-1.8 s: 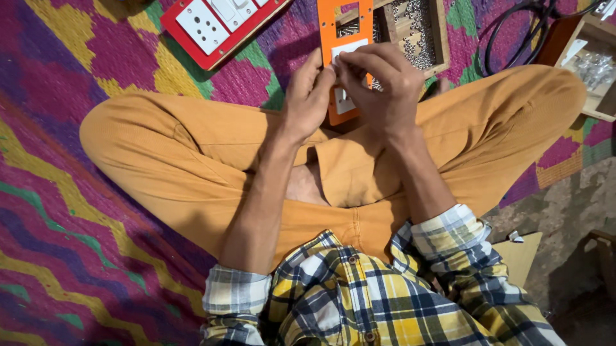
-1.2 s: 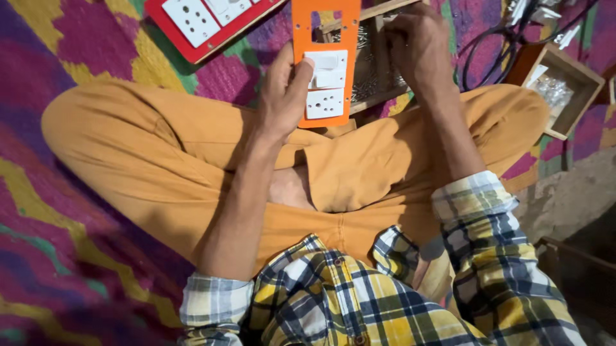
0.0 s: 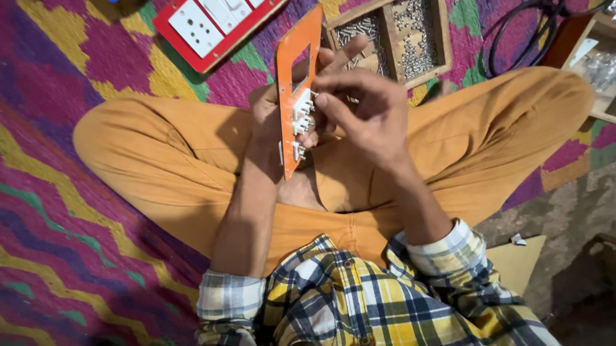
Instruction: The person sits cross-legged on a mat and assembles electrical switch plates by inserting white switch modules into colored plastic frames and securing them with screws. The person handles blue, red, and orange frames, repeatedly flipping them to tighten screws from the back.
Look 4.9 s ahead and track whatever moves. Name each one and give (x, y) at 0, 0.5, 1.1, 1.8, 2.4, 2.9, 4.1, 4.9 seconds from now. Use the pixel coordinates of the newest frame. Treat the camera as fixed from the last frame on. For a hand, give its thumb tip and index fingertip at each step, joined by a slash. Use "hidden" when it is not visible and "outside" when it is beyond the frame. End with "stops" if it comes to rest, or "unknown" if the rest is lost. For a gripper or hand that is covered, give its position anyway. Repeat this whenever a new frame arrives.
orange switch plate: (297, 91) (286, 94) (303, 77) (336, 46) (348, 47) (341, 67) (331, 62) (338, 68)
white socket module: hidden hidden hidden outside (351, 24) (333, 45) (328, 26) (341, 36)
left hand: (293, 78)/(329, 59) (295, 85)/(323, 60) (288, 50)/(307, 34) (333, 32)/(320, 6) (336, 57)/(334, 4) (325, 56)/(328, 20) (310, 43)/(302, 11) (322, 49)/(317, 23)
right hand: (324, 100)/(320, 84) (311, 112)/(313, 97) (377, 53)/(384, 33) outside (376, 31)/(380, 22) (346, 51)/(350, 20) (348, 37)/(347, 23) (383, 14)/(386, 2)

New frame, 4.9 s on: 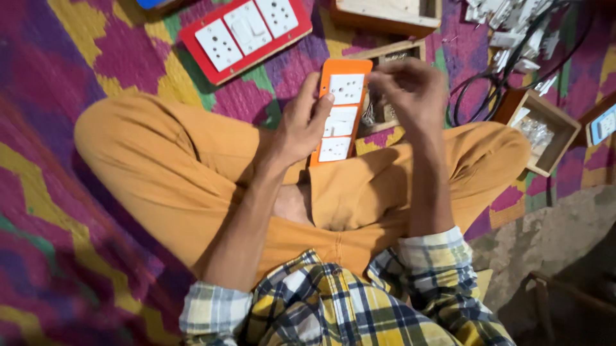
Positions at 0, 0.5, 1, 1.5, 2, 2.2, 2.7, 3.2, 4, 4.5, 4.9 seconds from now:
orange switch plate: (340, 112) (320, 103) (310, 121) (307, 133) (302, 133) (299, 133) (304, 131) (338, 102) (342, 104) (343, 111) (337, 116)
white socket module: (346, 88) (320, 77) (317, 105) (316, 117) (307, 115) (302, 115) (309, 112) (337, 80) (344, 91) (346, 102) (339, 103)
left hand: (329, 95)/(327, 76) (301, 80)/(308, 48) (310, 80)/(339, 73) (311, 88)/(345, 87) (344, 88)/(372, 102) (346, 92)/(371, 107) (339, 85)/(364, 97) (330, 83)/(318, 61) (353, 97)/(340, 81) (354, 109)/(343, 88) (347, 114)/(339, 93)
right hand: (378, 78)/(381, 71) (398, 75)/(402, 71) (379, 88)/(382, 83) (341, 112)/(349, 101) (320, 130)/(326, 118) (317, 135)/(323, 118) (334, 122)/(332, 115) (366, 88)/(365, 77) (367, 93)/(380, 89) (365, 98)/(376, 97) (356, 104)/(362, 99)

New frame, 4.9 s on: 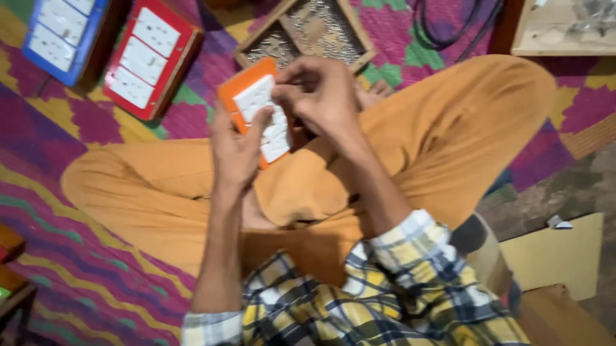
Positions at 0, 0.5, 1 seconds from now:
orange switch plate: (259, 113) (255, 118) (234, 131)
white socket module: (255, 98) (234, 95) (231, 98)
left hand: (268, 107)/(251, 85) (237, 93)/(231, 79) (206, 101)/(253, 71)
right hand: (274, 91)/(280, 82) (330, 19)/outside (304, 14)/(308, 14)

